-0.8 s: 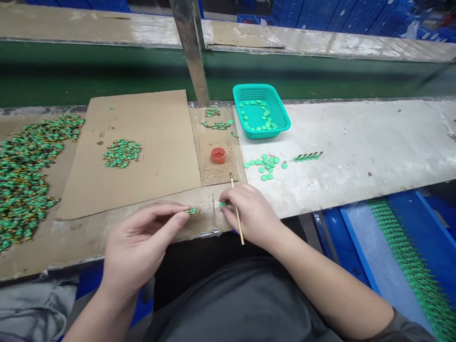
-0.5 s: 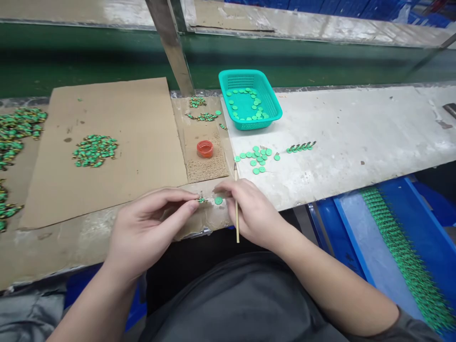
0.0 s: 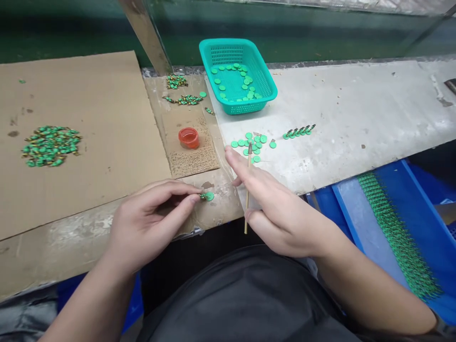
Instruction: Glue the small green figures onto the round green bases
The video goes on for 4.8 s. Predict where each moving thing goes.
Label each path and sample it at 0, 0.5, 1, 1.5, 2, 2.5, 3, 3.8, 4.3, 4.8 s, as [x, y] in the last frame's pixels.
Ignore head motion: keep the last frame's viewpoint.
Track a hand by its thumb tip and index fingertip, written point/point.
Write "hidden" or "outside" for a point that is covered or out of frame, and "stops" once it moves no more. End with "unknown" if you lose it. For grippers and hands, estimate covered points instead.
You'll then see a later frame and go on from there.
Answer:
small green and gold figure: [202, 196] [206, 194] [208, 196] [210, 194] [210, 196] [211, 197] [207, 198] [199, 201] [192, 212] [283, 140]
round green base: [209, 196] [209, 196] [209, 196] [209, 196] [209, 196] [209, 196] [208, 199] [207, 204] [207, 221] [272, 149]
wooden glue applicator with needle tip: [248, 185] [270, 156] [256, 175] [229, 153] [226, 153] [223, 159] [239, 169] [275, 176] [278, 190] [411, 192]
left hand: [196, 195]/[202, 195] [200, 193]/[203, 194] [206, 198]/[208, 199] [204, 197]/[206, 194] [204, 197]/[207, 194] [207, 195]/[208, 196] [207, 196]/[210, 196] [200, 196]/[198, 198] [194, 202]/[193, 207] [288, 138]/[277, 147]
right hand: [250, 202]/[219, 154] [250, 174]/[258, 158] [236, 184]/[230, 188] [206, 184]/[213, 196] [204, 185]/[208, 195] [205, 186]/[210, 199] [208, 192]/[211, 203] [243, 187]/[248, 201] [250, 196]/[245, 206] [410, 196]/[383, 181]

